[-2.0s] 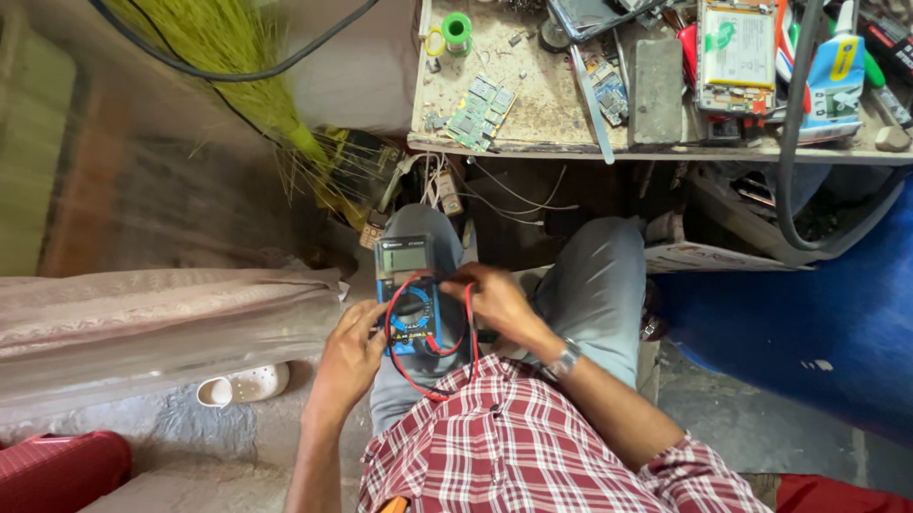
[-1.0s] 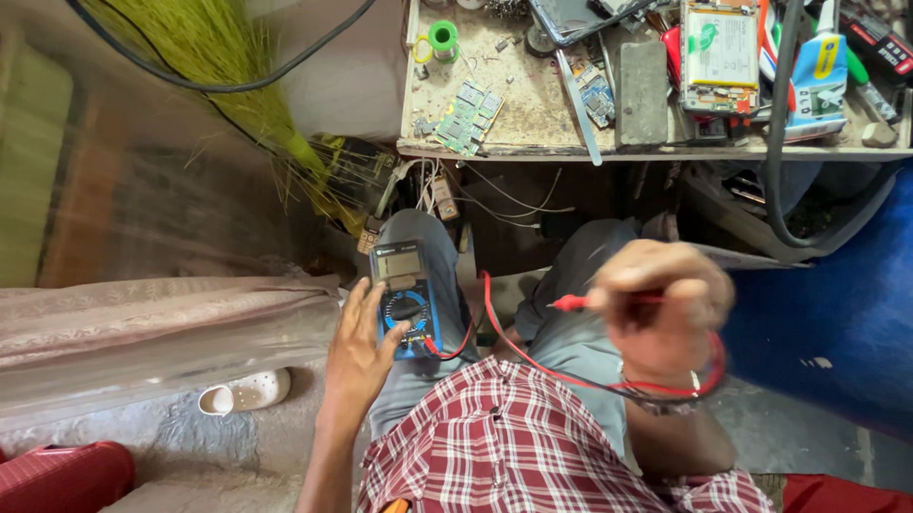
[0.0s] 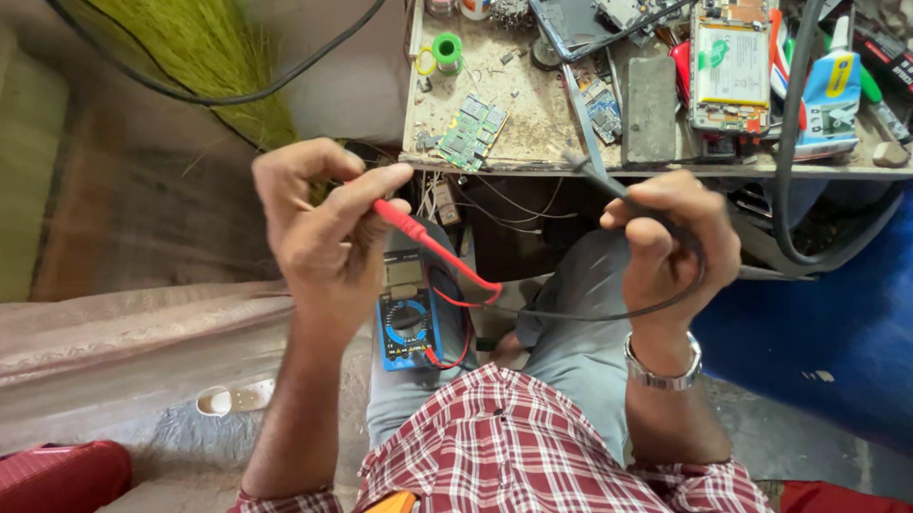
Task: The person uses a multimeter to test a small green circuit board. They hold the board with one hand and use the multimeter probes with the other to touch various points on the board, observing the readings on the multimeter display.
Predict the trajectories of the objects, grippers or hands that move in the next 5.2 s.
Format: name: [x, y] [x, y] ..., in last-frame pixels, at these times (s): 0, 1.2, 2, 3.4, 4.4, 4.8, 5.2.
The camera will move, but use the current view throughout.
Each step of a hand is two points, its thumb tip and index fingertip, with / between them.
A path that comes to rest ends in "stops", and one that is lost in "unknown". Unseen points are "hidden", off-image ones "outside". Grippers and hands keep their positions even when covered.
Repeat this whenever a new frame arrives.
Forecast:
red multimeter probe: [389, 214] [381, 164] [402, 128] [415, 109] [417, 109] [426, 113] [427, 113]
black multimeter probe: [611, 187] [573, 172] [521, 145] [545, 138] stops
small green circuit board: [471, 133] [471, 133] [470, 109] [467, 97] stops
left hand: [396, 204]/[390, 175] [409, 171]/[405, 152] [431, 128]/[434, 116] [445, 109]/[441, 102] [451, 110]/[446, 106] [460, 116]/[453, 109] [461, 117]/[455, 110]
right hand: [628, 221]/[637, 198] [547, 173]/[554, 151] [498, 135]/[490, 111] [517, 125]/[520, 128] [516, 120]/[523, 127] stops

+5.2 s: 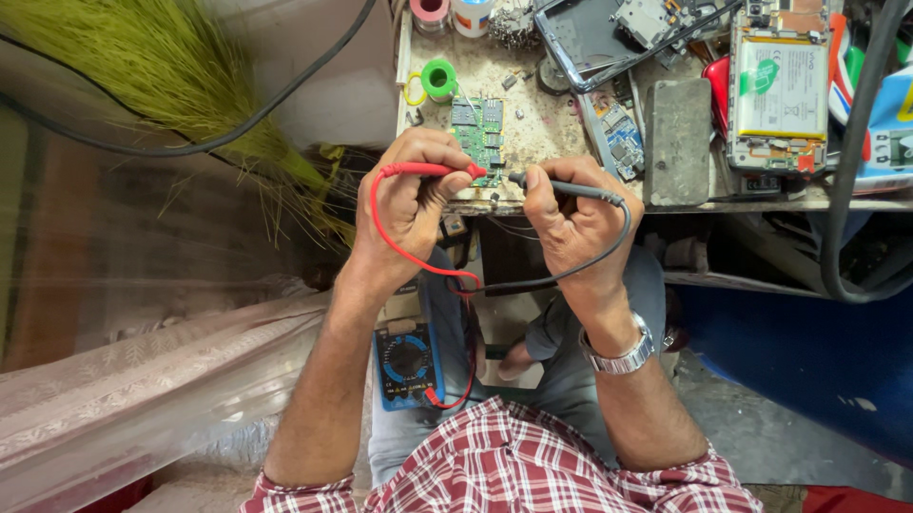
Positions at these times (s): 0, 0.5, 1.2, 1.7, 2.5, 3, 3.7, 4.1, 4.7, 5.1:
left hand: [471, 174]/[464, 163] [470, 173]/[463, 163] [471, 172]/[464, 162] [470, 172]/[461, 163] [470, 170]/[462, 161] [472, 171]/[463, 162] [464, 169]/[454, 162] [450, 163]/[444, 158] stops

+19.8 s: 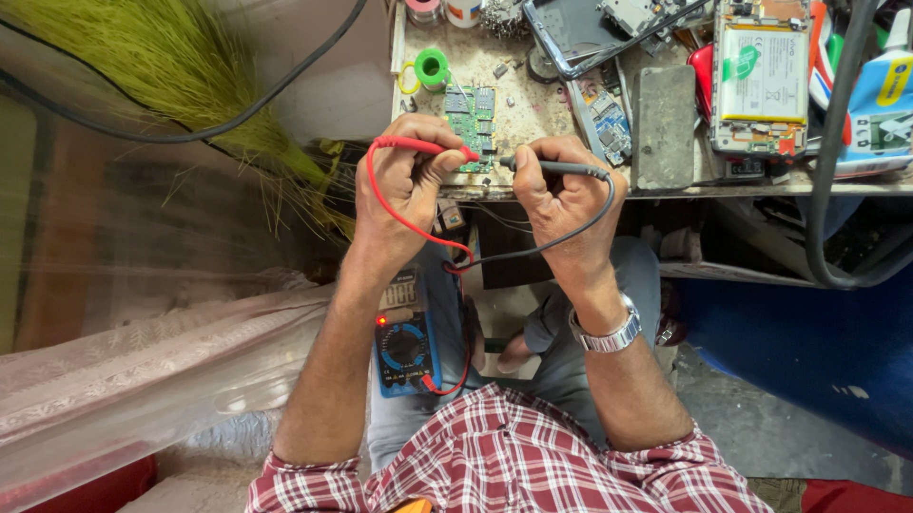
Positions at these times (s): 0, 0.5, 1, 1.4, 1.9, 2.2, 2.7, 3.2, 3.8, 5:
red multimeter probe: [427, 147] [418, 142] [421, 141] [415, 139] [388, 134] [408, 139] stops
left hand: [462, 152]/[450, 146] [454, 146]/[445, 142] [455, 145]/[449, 140] [449, 141]/[442, 135] [424, 131]/[428, 128] [440, 139]/[436, 137] [451, 141]/[442, 136] stops

